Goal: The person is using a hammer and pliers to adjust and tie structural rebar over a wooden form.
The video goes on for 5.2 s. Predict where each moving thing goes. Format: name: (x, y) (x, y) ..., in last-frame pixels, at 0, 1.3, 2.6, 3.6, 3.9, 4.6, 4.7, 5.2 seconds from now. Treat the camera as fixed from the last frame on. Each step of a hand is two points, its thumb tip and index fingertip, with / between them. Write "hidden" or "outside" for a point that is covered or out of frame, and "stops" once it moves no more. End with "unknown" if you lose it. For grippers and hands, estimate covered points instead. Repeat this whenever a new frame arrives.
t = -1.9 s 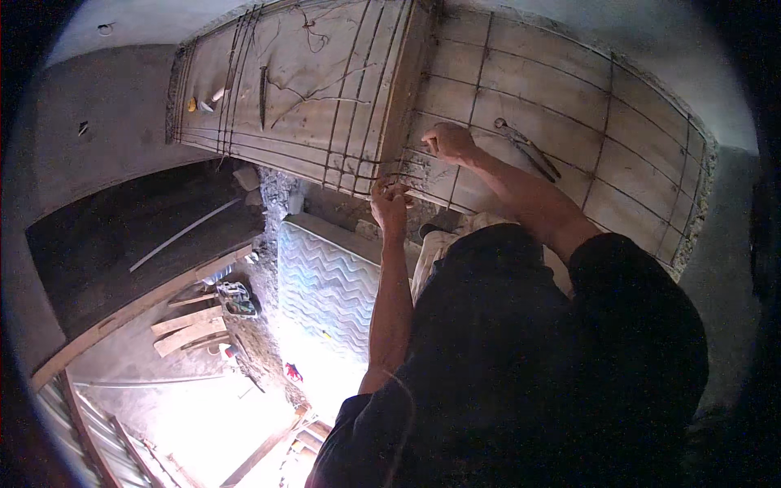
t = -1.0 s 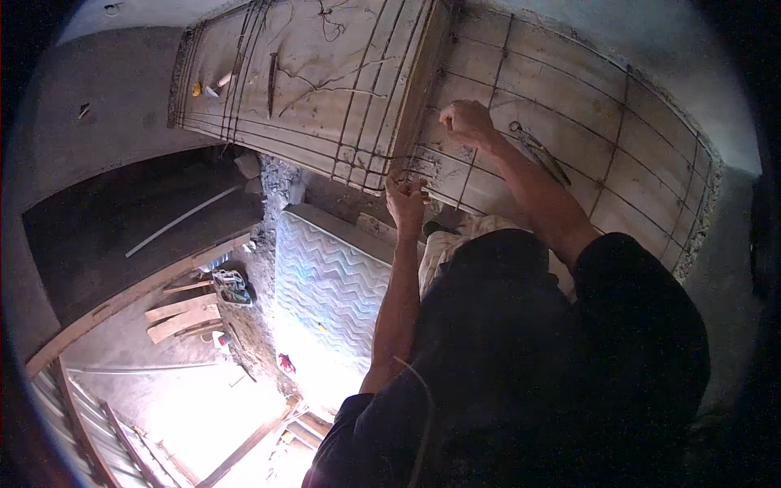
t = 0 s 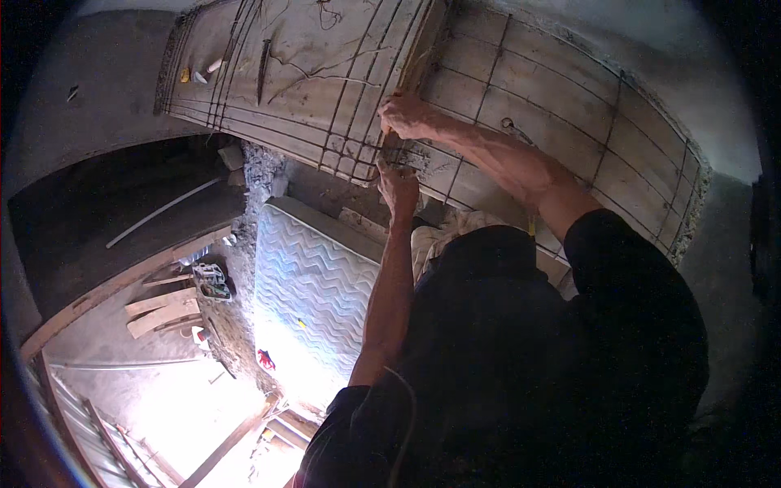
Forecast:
thin tie wire: (386, 152) (417, 138) (417, 141) (419, 145) (419, 155) (411, 158) (409, 157) (404, 159)
left hand: (409, 173)/(385, 157) (409, 156)/(410, 151) (410, 157)/(412, 158) (401, 151)/(403, 152) (406, 162)/(411, 159) (433, 162)/(438, 157) (430, 169)/(434, 162) (402, 177)/(409, 171)
right hand: (398, 126)/(390, 130) (410, 117)/(406, 120) (402, 126)/(403, 124) (420, 162)/(421, 166) (430, 155)/(438, 158) (403, 146)/(404, 141) stops

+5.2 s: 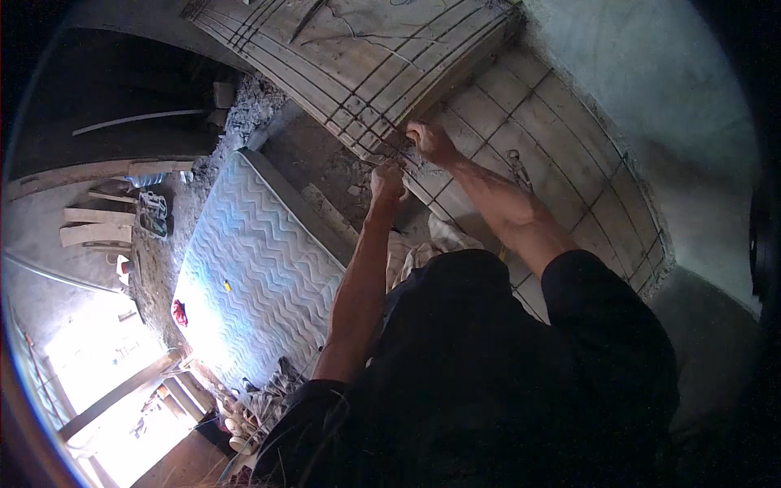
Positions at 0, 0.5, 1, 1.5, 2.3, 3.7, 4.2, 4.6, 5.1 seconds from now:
long-handled metal pliers: (521, 176) (521, 176) (521, 176) (521, 176) (466, 176) (445, 163) (445, 165) (438, 172) (444, 157)
thin tie wire: (398, 152) (397, 135) (411, 135) (415, 142) (415, 142) (406, 139) (406, 138) (405, 135) (412, 139)
left hand: (395, 166)/(404, 163) (407, 147)/(411, 146) (435, 140)/(442, 145) (452, 158)/(456, 151) (461, 153)/(471, 166) (469, 157)/(471, 163) (467, 163)/(464, 164) (431, 148)/(423, 156) (433, 135)/(442, 136)
right hand: (411, 133)/(410, 131) (402, 152)/(398, 141) (452, 153)/(461, 139) (526, 203)/(543, 181) (470, 176)/(471, 166) (456, 175)/(453, 173) (454, 176)/(452, 171) (441, 169)/(444, 178) (451, 176)/(465, 158)

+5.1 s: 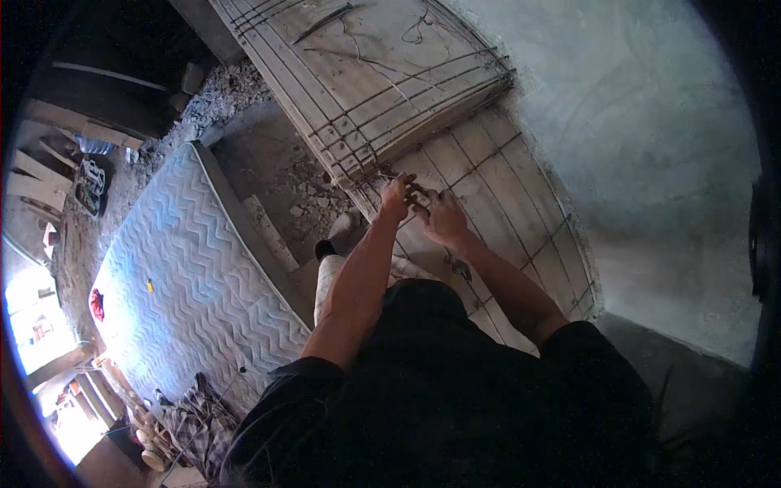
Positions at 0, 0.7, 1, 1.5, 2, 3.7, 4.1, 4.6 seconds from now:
long-handled metal pliers: (412, 195) (419, 195) (421, 200) (423, 179) (415, 161) (415, 200) (431, 193) (424, 205)
thin tie wire: (378, 172) (382, 172) (387, 171) (384, 170) (373, 173) (388, 172) (394, 172) (387, 172)
left hand: (402, 172)/(410, 175) (405, 174)/(413, 177) (406, 174)/(414, 184) (406, 162)/(412, 167) (392, 158)/(400, 157) (415, 179)/(412, 186) (417, 168)/(421, 177) (408, 174)/(410, 179)
right hand: (416, 214)/(431, 200) (425, 195)/(431, 197) (419, 208)/(425, 203) (434, 195)/(439, 176) (433, 164)/(424, 145) (415, 210)/(413, 219) (436, 201)/(438, 199) (429, 202)/(430, 228)

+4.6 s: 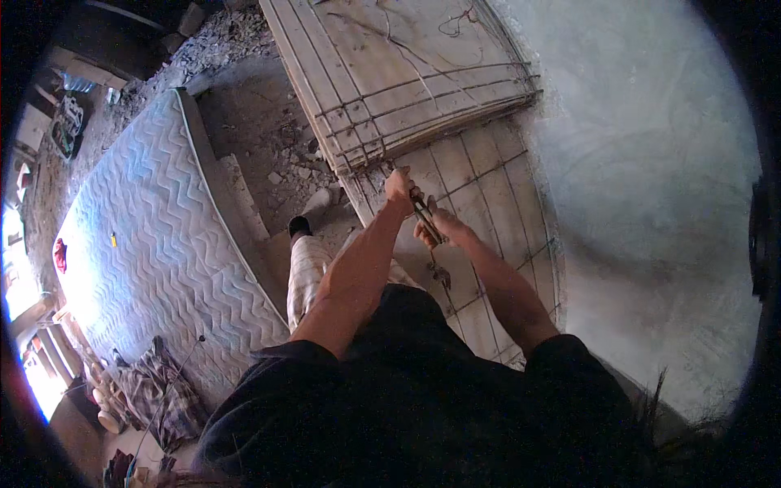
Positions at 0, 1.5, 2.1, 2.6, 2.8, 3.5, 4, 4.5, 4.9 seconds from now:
long-handled metal pliers: (417, 205) (425, 185) (432, 189) (422, 207) (424, 193) (421, 198) (424, 187) (433, 182) (434, 185)
left hand: (408, 170)/(409, 176) (413, 165)/(427, 170) (431, 170)/(434, 178) (414, 171)/(415, 182) (412, 166)/(417, 177) (415, 168)/(421, 174) (413, 155)/(428, 170) stops
right hand: (424, 205)/(419, 231) (438, 207)/(443, 180) (439, 201)/(444, 203) (427, 201)/(421, 231) (428, 216)/(432, 208) (434, 204)/(435, 202) (445, 209)/(448, 179) (453, 186)/(459, 184) (444, 195)/(454, 190)

